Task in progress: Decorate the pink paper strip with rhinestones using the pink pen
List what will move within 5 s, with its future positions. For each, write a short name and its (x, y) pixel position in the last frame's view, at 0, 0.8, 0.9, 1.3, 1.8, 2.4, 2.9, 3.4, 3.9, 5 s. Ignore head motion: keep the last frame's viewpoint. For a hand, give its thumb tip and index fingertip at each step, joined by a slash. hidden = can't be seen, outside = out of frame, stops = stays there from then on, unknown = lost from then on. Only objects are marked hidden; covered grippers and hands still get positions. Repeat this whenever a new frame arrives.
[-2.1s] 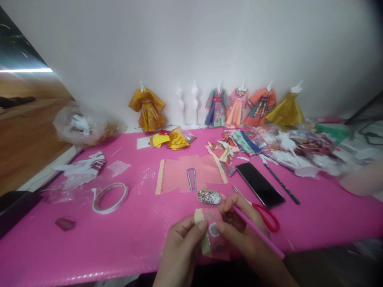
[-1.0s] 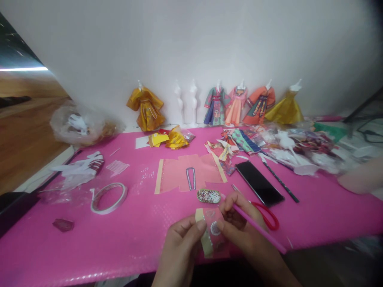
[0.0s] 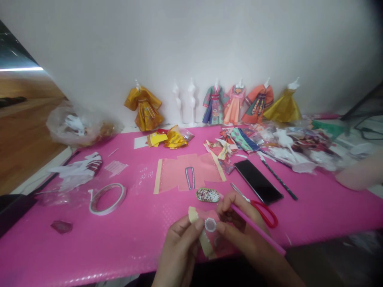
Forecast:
pink strip with cream border and circles: (210, 234) (203, 227) (203, 227) (203, 226) (203, 224) (201, 227) (202, 231) (203, 238) (200, 229) (200, 230)
pink pen: (255, 226) (251, 225) (253, 226) (253, 229) (254, 227) (254, 230) (244, 233) (250, 227) (249, 232) (250, 232)
left hand: (207, 218)/(212, 215) (201, 211)/(204, 213) (201, 213)/(202, 216) (212, 224)/(212, 224) (210, 221)/(213, 224) (214, 230)/(219, 232) (214, 236)/(212, 249) (216, 238)/(212, 243) (210, 230)/(209, 247) (213, 237)/(211, 243)
right hand: (212, 223)/(226, 217) (210, 228)/(224, 220) (209, 228)/(224, 220) (212, 225)/(224, 218) (210, 224)/(225, 220) (216, 222)/(225, 218) (206, 230)/(214, 225) (213, 218)/(222, 216) (211, 219)/(220, 218) (209, 233)/(220, 227)

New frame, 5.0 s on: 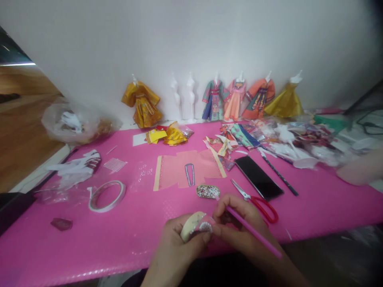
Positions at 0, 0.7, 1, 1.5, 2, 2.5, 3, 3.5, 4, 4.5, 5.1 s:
pink pen: (251, 229) (251, 228) (251, 227) (250, 226) (250, 227) (250, 226) (242, 242) (243, 243) (245, 242) (247, 242) (248, 241)
left hand: (213, 234)/(211, 239) (214, 235)/(208, 244) (213, 238)/(209, 244) (212, 235)/(207, 243) (214, 237)/(205, 245) (211, 233)/(204, 243) (202, 227)/(198, 234) (206, 229)/(197, 239) stops
right hand: (209, 229)/(220, 223) (206, 234)/(221, 225) (207, 232)/(221, 224) (205, 238)/(220, 223) (205, 238)/(220, 224) (206, 236)/(219, 222) (219, 237)/(219, 241) (220, 232)/(226, 248) (221, 231)/(230, 247) (219, 230)/(231, 243) (219, 230)/(233, 239)

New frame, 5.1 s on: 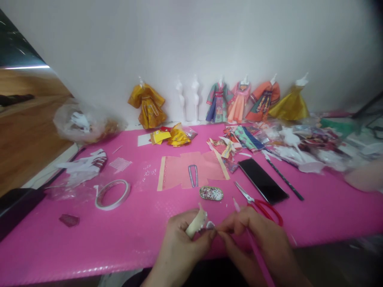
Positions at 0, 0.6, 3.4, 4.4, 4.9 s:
pink strip with cream border and circles: (202, 224) (203, 224) (21, 248) (184, 228) (182, 224)
pink pen: (253, 243) (255, 244) hidden (227, 223) (252, 196)
left hand: (213, 230)/(202, 242) (216, 229)/(203, 241) (50, 227)/(55, 227) (191, 233)/(194, 238) (187, 213)/(194, 219)

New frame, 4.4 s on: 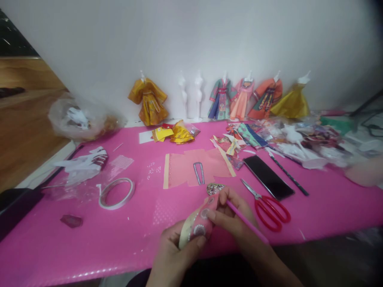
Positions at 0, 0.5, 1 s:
pink strip with cream border and circles: (199, 226) (194, 221) (197, 216)
pink pen: (244, 218) (263, 192) (256, 186)
left hand: (206, 230)/(208, 235) (198, 210)/(205, 216) (199, 203)/(204, 207)
right hand: (207, 211)/(224, 206) (244, 181)/(238, 179) (238, 184)/(236, 195)

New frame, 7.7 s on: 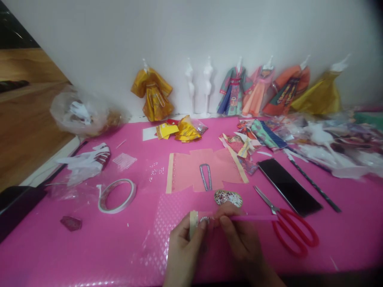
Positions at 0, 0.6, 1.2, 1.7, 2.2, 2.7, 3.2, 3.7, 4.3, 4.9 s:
pink pen: (245, 218) (244, 218) (243, 218) (247, 215) (272, 192) (264, 191) (254, 195) (270, 191) (250, 194) (249, 193)
right hand: (222, 217)/(218, 226) (221, 217)/(217, 228) (221, 218)/(216, 228) (225, 215)/(221, 228) (252, 190)/(247, 201) (248, 189)/(244, 200) (246, 192)/(238, 192) (250, 189)/(244, 198) (241, 192)/(240, 202) (240, 192)/(239, 202)

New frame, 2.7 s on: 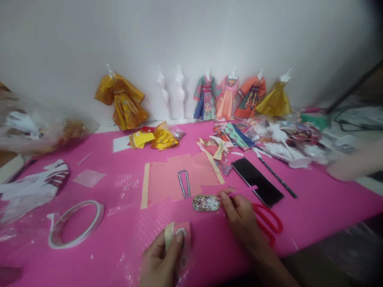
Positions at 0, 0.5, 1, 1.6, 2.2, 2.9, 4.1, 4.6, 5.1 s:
pink pen: (236, 192) (229, 197) (241, 191) (226, 196) (225, 196) (223, 196) (220, 224) stops
right hand: (222, 192)/(220, 203) (221, 196)/(215, 196) (224, 192)/(221, 202) (217, 196)/(218, 206) (217, 196)/(217, 206) (216, 196)/(218, 209) (200, 228)/(195, 239) stops

